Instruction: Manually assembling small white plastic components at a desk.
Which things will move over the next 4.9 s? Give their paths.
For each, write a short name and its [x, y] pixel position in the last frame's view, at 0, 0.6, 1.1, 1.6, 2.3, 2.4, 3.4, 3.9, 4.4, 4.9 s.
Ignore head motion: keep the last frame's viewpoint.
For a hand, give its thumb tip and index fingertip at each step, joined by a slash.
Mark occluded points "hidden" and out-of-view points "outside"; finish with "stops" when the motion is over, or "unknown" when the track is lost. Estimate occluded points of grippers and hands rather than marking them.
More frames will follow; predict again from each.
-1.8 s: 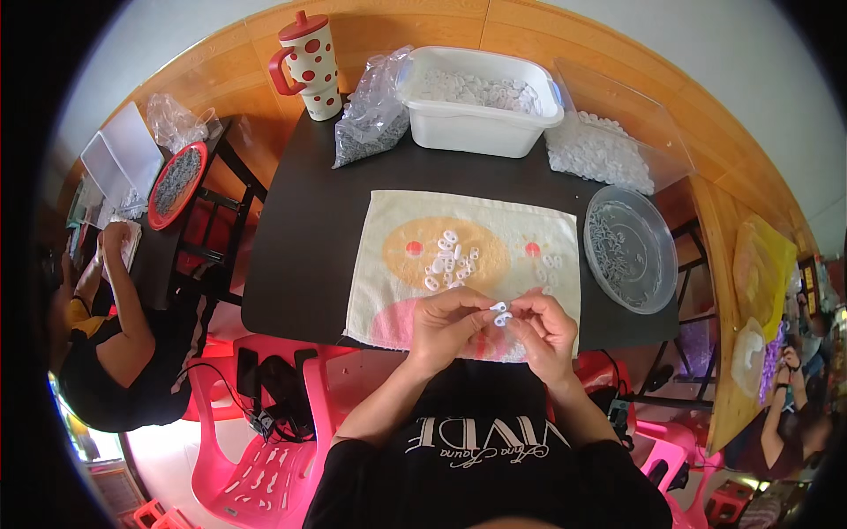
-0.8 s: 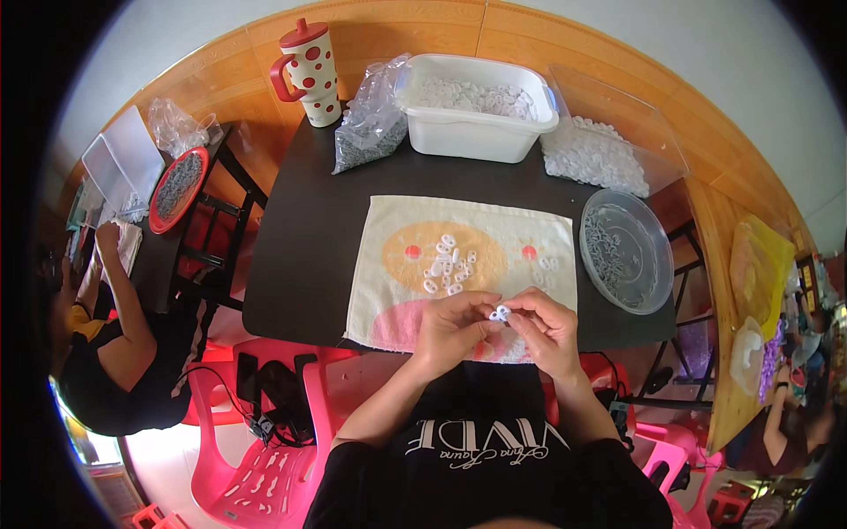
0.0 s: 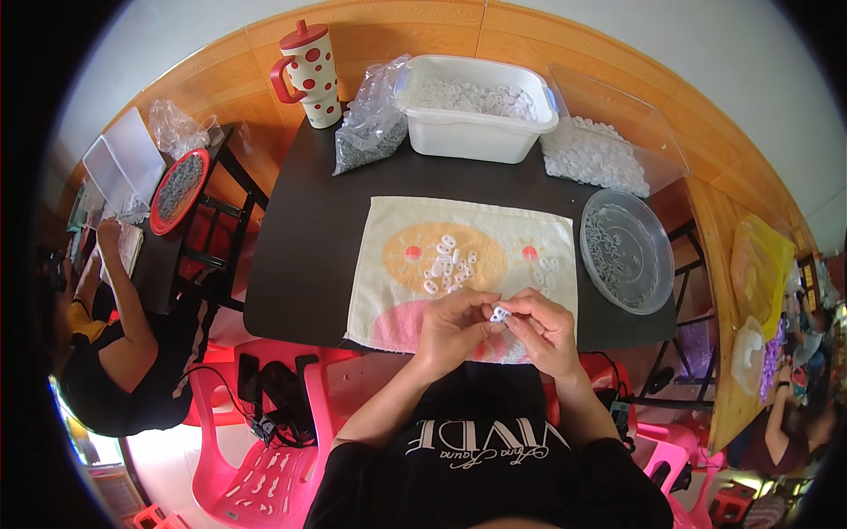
small white plastic piece: [496, 317] hidden hidden hidden [513, 306] [511, 307] hidden hidden hidden hidden
left hand: [497, 327]/[501, 297] [490, 324]/[505, 297] [479, 326]/[497, 307] [480, 331]/[509, 298] [487, 330]/[497, 290] [488, 329]/[498, 289] [499, 335]/[503, 325] [493, 333]/[498, 325] [492, 332]/[496, 326] [482, 290]/[489, 281]
right hand: [508, 318]/[501, 306] [512, 324]/[499, 314] [514, 328]/[496, 322] [504, 344]/[507, 342] [521, 309]/[514, 300] [519, 310]/[513, 301] [570, 222]/[562, 212] [548, 263]/[534, 246] [547, 275]/[543, 268] [540, 276]/[533, 269]

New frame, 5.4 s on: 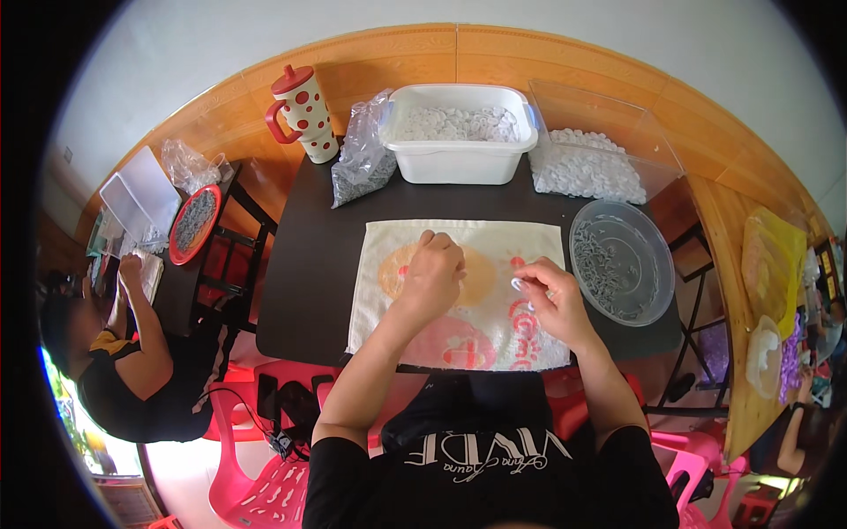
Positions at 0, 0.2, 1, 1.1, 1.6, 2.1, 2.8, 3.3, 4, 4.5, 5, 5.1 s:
small white plastic piece: [516, 283] [512, 284] hidden hidden hidden [496, 331] [497, 333] [482, 325] [491, 327] stops
left hand: [456, 271]/[460, 264] [475, 294]/[472, 289] [488, 343]/[495, 330] [484, 346]/[491, 333] [488, 341]/[495, 325] [494, 339]/[494, 309] [494, 342]/[494, 308] [484, 336]/[478, 304] [491, 337]/[488, 303] [491, 336]/[489, 306] stops
right hand: [524, 285]/[519, 279] [515, 287]/[511, 282] [587, 287]/[584, 278] [634, 274]/[633, 265] [637, 279]/[633, 270] [522, 319]/[519, 316] [503, 331]/[508, 331] [512, 315]/[508, 306] [504, 312]/[498, 308] [500, 318]/[494, 312] stops

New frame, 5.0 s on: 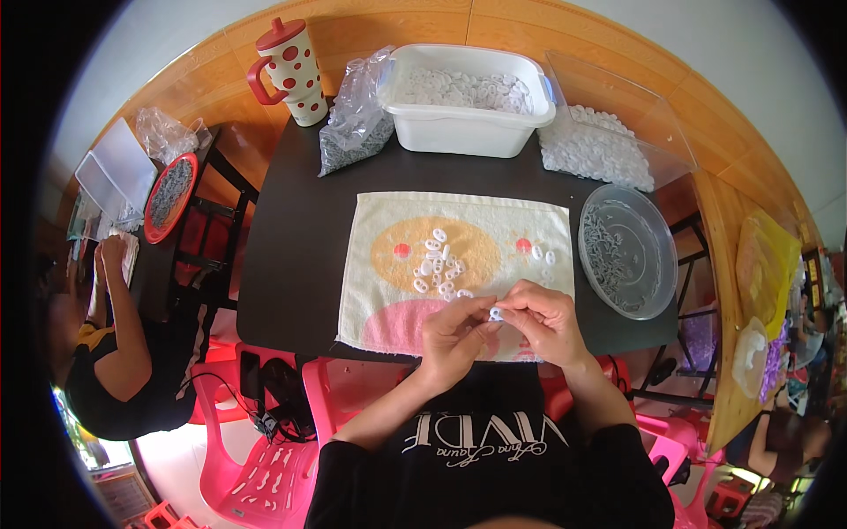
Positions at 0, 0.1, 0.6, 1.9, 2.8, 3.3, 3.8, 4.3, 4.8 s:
small white plastic piece: [495, 316] [495, 316] [496, 314] hidden hidden [628, 92] hidden hidden hidden
small white plastic piece: [495, 312] [496, 311] [498, 310] hidden hidden [628, 92] hidden hidden hidden
left hand: [495, 326]/[494, 300] [496, 326]/[495, 299] [495, 327]/[495, 300] [472, 327]/[480, 320] [470, 327]/[480, 321] [478, 337]/[489, 325] [481, 337]/[488, 335] [481, 339]/[490, 334] [475, 326]/[477, 318]
right hand: [502, 314]/[498, 308] [503, 313]/[498, 307] [507, 313]/[500, 306] [499, 341]/[493, 330] [500, 337]/[497, 329] [643, 113]/[642, 110] [478, 266]/[470, 259] [474, 267]/[475, 259] [501, 323]/[497, 322]

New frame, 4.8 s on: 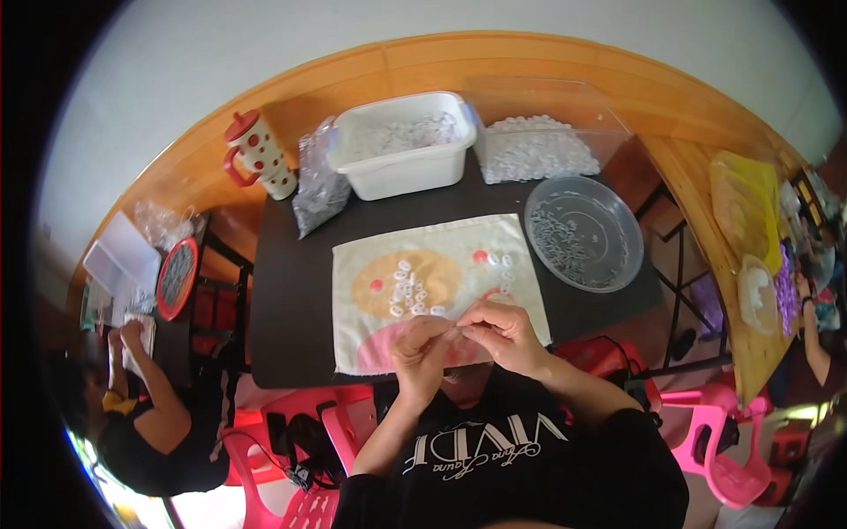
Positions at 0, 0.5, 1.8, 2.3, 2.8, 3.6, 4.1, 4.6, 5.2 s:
left hand: [452, 334]/[450, 326] [457, 337]/[458, 331] [456, 327]/[460, 329] [455, 326]/[458, 329] [454, 324]/[458, 326] [452, 341]/[455, 335] [446, 330]/[438, 306] stops
right hand: [471, 325]/[466, 325] [619, 230]/[614, 222] [468, 316]/[464, 315] [464, 318]/[462, 316] [463, 318]/[461, 313] [455, 310]/[443, 301] [461, 306]/[453, 302] [456, 310]/[450, 304] [457, 316]/[448, 309]

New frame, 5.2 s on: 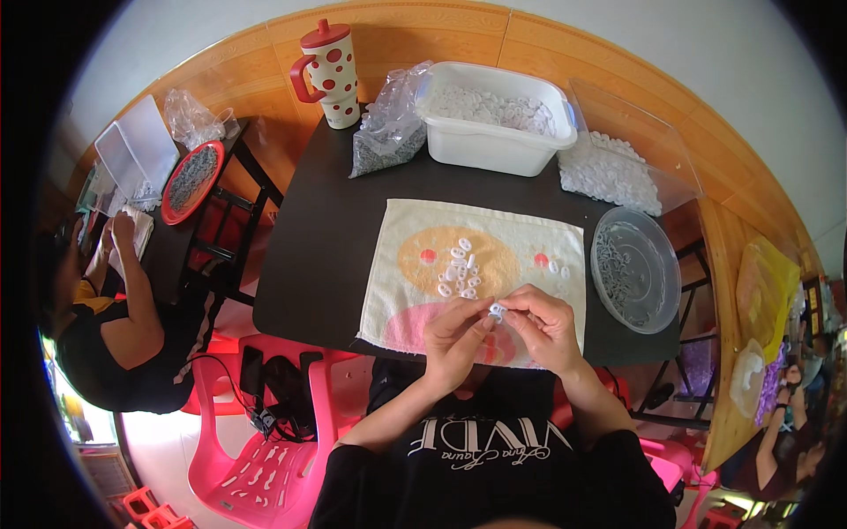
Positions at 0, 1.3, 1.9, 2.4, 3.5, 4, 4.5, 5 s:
white oval plastic piece: [496, 309] [496, 313] hidden hidden [660, 143] hidden hidden hidden
left hand: [489, 323]/[491, 301] [484, 319]/[493, 306] [481, 325]/[492, 313] [474, 332]/[486, 323] [483, 326]/[486, 316] [487, 333]/[491, 326] [481, 339]/[490, 327] [465, 317]/[470, 308]
right hand: [507, 315]/[502, 306] [514, 318]/[504, 310] [509, 325]/[501, 315] [500, 342]/[494, 325] [656, 162]/[656, 161] [479, 269]/[460, 259] [512, 282]/[498, 274] [508, 282]/[503, 276]

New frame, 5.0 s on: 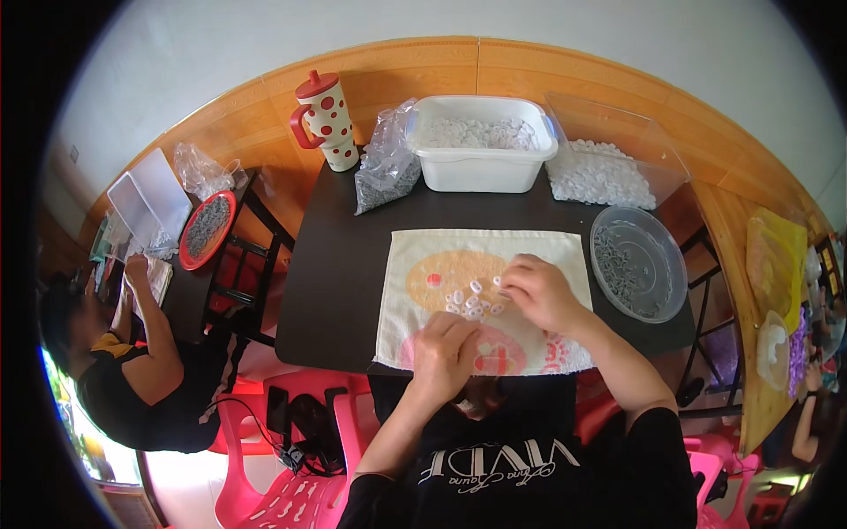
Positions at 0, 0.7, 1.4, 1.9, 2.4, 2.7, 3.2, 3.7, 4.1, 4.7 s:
left hand: [473, 333]/[476, 323] [467, 297]/[472, 286] [510, 342]/[521, 333] [495, 336]/[500, 333] [492, 320]/[495, 308] [497, 329]/[501, 317] [498, 336]/[502, 322] [498, 338]/[501, 325] [495, 335]/[498, 325] [495, 334]/[496, 314]
right hand: [511, 295]/[505, 290] [525, 339]/[518, 330] [556, 322]/[557, 315] [625, 258]/[618, 250] [611, 260]/[608, 252] [518, 321]/[519, 314] [512, 323]/[513, 316] [509, 326]/[509, 323] [510, 322]/[509, 319] [511, 292]/[504, 288]

